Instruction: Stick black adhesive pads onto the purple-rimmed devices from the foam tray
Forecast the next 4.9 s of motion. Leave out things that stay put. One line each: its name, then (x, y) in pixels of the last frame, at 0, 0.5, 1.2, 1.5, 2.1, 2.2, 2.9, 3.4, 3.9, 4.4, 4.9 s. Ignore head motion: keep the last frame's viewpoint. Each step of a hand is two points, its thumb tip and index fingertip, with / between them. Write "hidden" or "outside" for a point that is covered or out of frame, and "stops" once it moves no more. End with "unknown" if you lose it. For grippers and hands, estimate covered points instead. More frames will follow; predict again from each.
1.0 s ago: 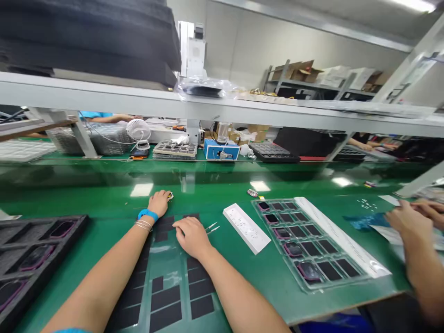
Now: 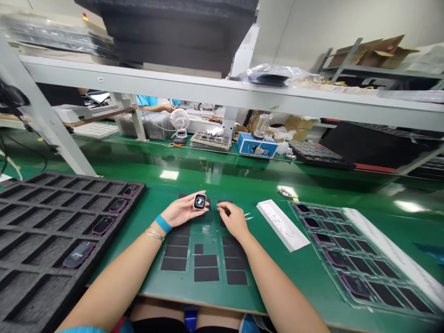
pale-rimmed smartwatch body: (200, 201) (80, 268) (43, 306) hidden hidden hidden hidden hidden hidden hidden hidden
purple-rimmed smartwatch body with battery: (287, 192) (287, 192) (287, 192) (287, 192) (227, 185) (215, 195) (204, 208) (204, 209) (205, 206) (203, 206) (206, 210)
left hand: (196, 199)/(205, 192) (106, 261)/(96, 248) (187, 239)/(182, 212) (218, 225)/(217, 209) (209, 203)/(209, 191) (208, 201)/(209, 190) (205, 218)/(209, 202) (205, 219)/(209, 203) (205, 213)/(208, 200) (204, 209)/(207, 199) (206, 217)/(209, 203)
right hand: (221, 208)/(216, 207) (213, 213)/(211, 212) (219, 209)/(213, 208) (267, 190)/(264, 185) (227, 190)/(231, 181) (217, 198)/(222, 189) (208, 215)/(207, 215) (207, 216)/(207, 215) (211, 212)/(211, 212) (253, 199)/(252, 202) (212, 214)/(211, 216)

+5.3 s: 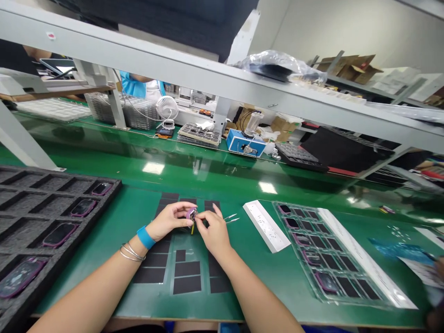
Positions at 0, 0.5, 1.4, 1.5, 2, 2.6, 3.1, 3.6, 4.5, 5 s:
purple-rimmed smartwatch body with battery: (191, 215) (186, 207) (194, 220) (194, 220) (194, 223) (194, 223) (193, 226) (180, 225) (174, 238) (184, 220)
small black adhesive pad: hidden hidden hidden hidden hidden hidden hidden hidden (186, 240) (193, 216)
left hand: (194, 223)/(196, 206) (185, 210)/(184, 197) (193, 221)/(189, 209) (193, 221)/(189, 210) (194, 224)/(189, 213) (194, 225)/(190, 214) (198, 222)/(199, 218) (187, 223)/(191, 221) (182, 235)/(188, 236) (193, 217)/(192, 215)
right hand: (198, 217)/(196, 221) (198, 219)/(199, 211) (203, 213)/(202, 205) (202, 213)/(201, 206) (200, 214)/(199, 207) (199, 213)/(198, 207) (197, 215)/(192, 212) (192, 239)/(189, 242) (186, 250)/(182, 254) (195, 216)/(200, 217)

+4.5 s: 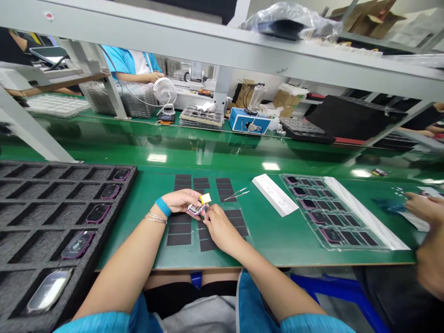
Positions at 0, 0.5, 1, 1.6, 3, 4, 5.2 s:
purple-rimmed smartwatch body with battery: (196, 208) (202, 195) (204, 200) (204, 200) (206, 192) (202, 184) (181, 175)
metal tweezers: (237, 194) (237, 194) (237, 194) (237, 194) (237, 194) (234, 194) (247, 201)
small black adhesive pad: (205, 212) (210, 190) (207, 196) (206, 198) hidden hidden hidden
left hand: (202, 206)/(207, 207) (209, 192)/(207, 191) (213, 195)/(210, 195) (212, 194)/(209, 194) (210, 191)/(211, 184) (205, 184)/(206, 176) (185, 178)/(177, 164)
right hand: (207, 220)/(203, 223) (212, 189)/(216, 190) (207, 200)/(213, 193) (207, 200)/(209, 198) (209, 196)/(207, 194) (232, 197)/(227, 189) (244, 187)/(242, 183)

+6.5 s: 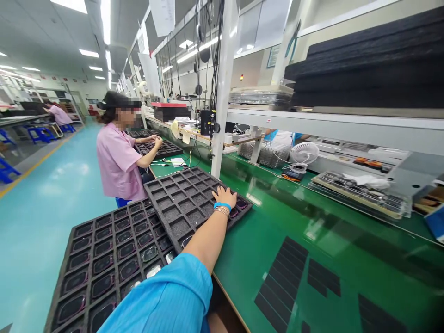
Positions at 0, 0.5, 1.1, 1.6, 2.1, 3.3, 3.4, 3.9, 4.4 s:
metal tweezers: hidden hidden (353, 319) (361, 302) (360, 297) (394, 331) outside outside outside
left hand: (236, 193)/(230, 189) (251, 186)/(243, 175) (353, 322)/(340, 309) (339, 279)/(328, 288) (335, 273)/(326, 281) (336, 275)/(339, 278) (326, 265)/(325, 267) (316, 261)/(314, 260) (318, 274)/(319, 264)

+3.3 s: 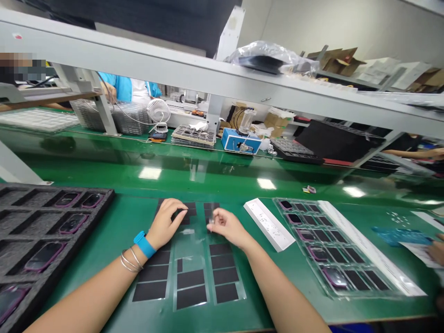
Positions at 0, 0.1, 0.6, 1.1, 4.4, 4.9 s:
purple-rimmed smartwatch body with battery: (309, 190) (309, 190) (309, 190) (309, 190) (253, 181) (207, 240)
metal tweezers: (212, 218) (233, 201) (235, 212) (237, 215) stops
left hand: (184, 212)/(187, 211) (180, 207)/(181, 208) (177, 208)/(178, 206) (183, 215)/(184, 205) unknown
right hand: (209, 226)/(211, 222) (226, 211)/(227, 211) (236, 218)/(238, 221) (269, 199)/(268, 201) (244, 187)/(246, 172) (189, 238)/(188, 221)

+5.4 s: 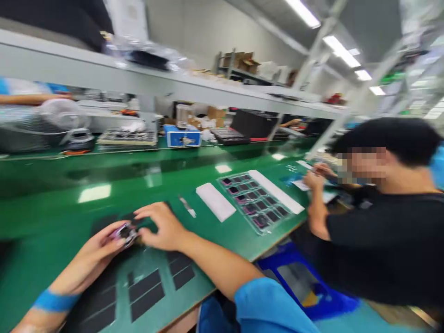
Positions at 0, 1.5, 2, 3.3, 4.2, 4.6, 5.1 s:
purple-rimmed smartwatch body with battery: (126, 232) (122, 235) (123, 234) (127, 237) (125, 237) (127, 238) (116, 232)
right hand: (138, 234)/(133, 221) (132, 235)/(130, 237) (199, 187)/(197, 188) (133, 230)/(127, 235) (138, 228)/(131, 229) (138, 232)/(132, 236) (126, 244)/(132, 228)

